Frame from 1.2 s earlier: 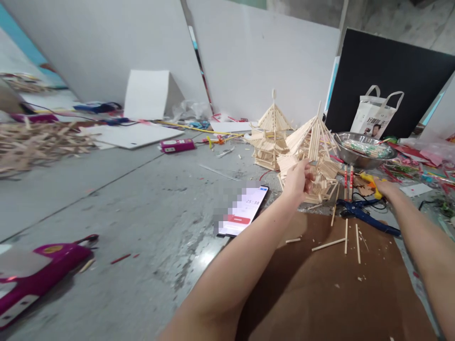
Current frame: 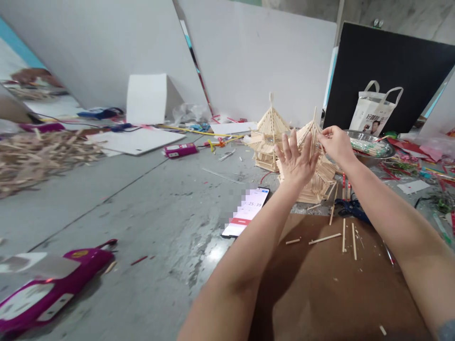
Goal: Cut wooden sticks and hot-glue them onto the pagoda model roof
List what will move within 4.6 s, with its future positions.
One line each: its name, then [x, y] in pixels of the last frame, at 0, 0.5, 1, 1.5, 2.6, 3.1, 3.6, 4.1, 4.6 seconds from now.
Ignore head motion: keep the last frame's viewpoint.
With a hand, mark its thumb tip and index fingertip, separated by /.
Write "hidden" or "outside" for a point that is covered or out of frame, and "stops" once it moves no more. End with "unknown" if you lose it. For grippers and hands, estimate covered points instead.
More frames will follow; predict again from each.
left hand: [316, 153]/[309, 136] [318, 153]/[310, 136] [318, 154]/[310, 137] [319, 155]/[310, 137] [318, 156]/[310, 137] [314, 165]/[309, 155] [304, 161]/[308, 171] [308, 154]/[311, 168] [308, 157]/[311, 169]
right hand: [319, 136]/[322, 137] [318, 137]/[318, 137] [325, 134]/[325, 136] [325, 140]/[325, 141] [321, 141]/[309, 136] [320, 142]/[309, 134] [322, 152]/[312, 143] [317, 165]/[307, 152] [316, 165]/[308, 152]

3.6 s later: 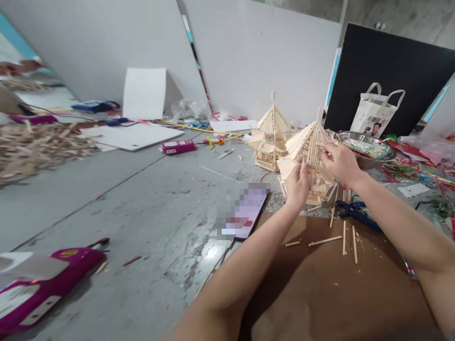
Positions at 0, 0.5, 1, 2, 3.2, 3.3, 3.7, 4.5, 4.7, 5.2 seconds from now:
right hand: [325, 153]/[315, 143] [319, 166]/[310, 153] [318, 166]/[310, 153] [318, 167]/[306, 151] [317, 166]/[303, 149] [317, 166]/[303, 149] [317, 167]/[303, 149] [321, 165]/[311, 140] stops

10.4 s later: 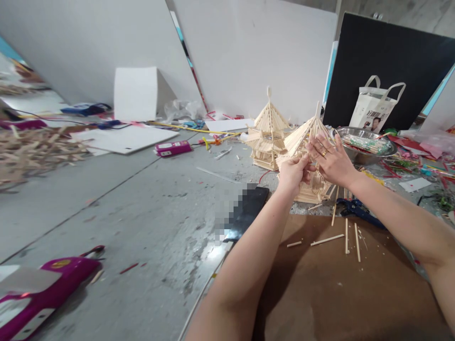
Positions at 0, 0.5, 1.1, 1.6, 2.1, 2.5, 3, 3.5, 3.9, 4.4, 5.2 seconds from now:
yellow hot glue gun: [373, 176] [373, 176] [373, 176] [373, 176] [373, 176] [373, 176] [373, 176] [372, 179] [371, 180] [366, 170] [347, 130]
right hand: [318, 163]/[304, 142] [317, 164]/[304, 145] [317, 164]/[303, 145] [317, 164]/[303, 144] [317, 164]/[304, 145] [318, 165]/[303, 145] [319, 165]/[304, 145] [333, 160]/[326, 137] [376, 179]/[375, 179] unknown

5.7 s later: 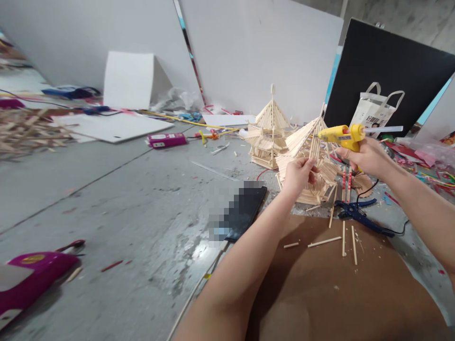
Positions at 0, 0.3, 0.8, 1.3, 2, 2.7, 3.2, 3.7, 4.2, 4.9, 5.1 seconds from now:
yellow hot glue gun: [346, 135] [346, 132] [347, 128] [346, 128] [354, 126] [385, 165] [376, 189] [372, 187] [370, 190] [379, 195] [379, 195]
left hand: [315, 158]/[316, 168] [315, 158]/[316, 168] [314, 158]/[315, 168] [314, 158]/[315, 168] [314, 159]/[314, 169] [329, 181]/[333, 183] [333, 190]/[336, 195] [332, 235]/[328, 238] [333, 238]/[327, 240] [325, 230]/[321, 231] [322, 227]/[318, 228]
right hand: [336, 150]/[342, 156] [337, 147]/[345, 155] [336, 144]/[348, 158] [336, 143]/[349, 156] [341, 141]/[349, 154] [380, 167]/[376, 169] [372, 184]/[372, 190] [368, 185]/[371, 197] [374, 185]/[377, 198] [350, 218]/[347, 218] [353, 231]/[344, 231]

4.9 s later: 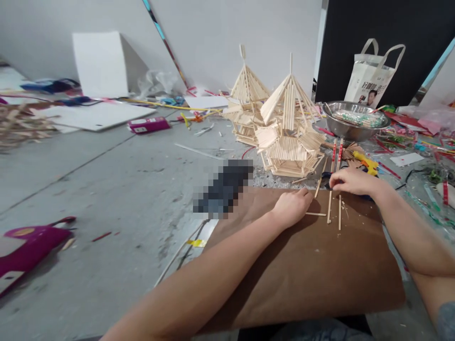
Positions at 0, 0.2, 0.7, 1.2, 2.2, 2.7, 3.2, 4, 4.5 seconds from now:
thin wooden stick: [313, 214] [313, 214] [304, 213] [317, 183] [284, 115] stops
left hand: [309, 201]/[307, 203] [307, 198]/[305, 200] [305, 184]/[298, 188] [308, 192]/[308, 196] [282, 128]/[287, 130] [282, 129]/[287, 125] [282, 130]/[287, 125] [282, 129]/[290, 127] [281, 128]/[286, 134]
right hand: [335, 188]/[332, 189] [338, 201]/[330, 202] [319, 211]/[320, 213] [324, 176]/[326, 179] [328, 170]/[327, 170] [326, 173]/[324, 173] stops

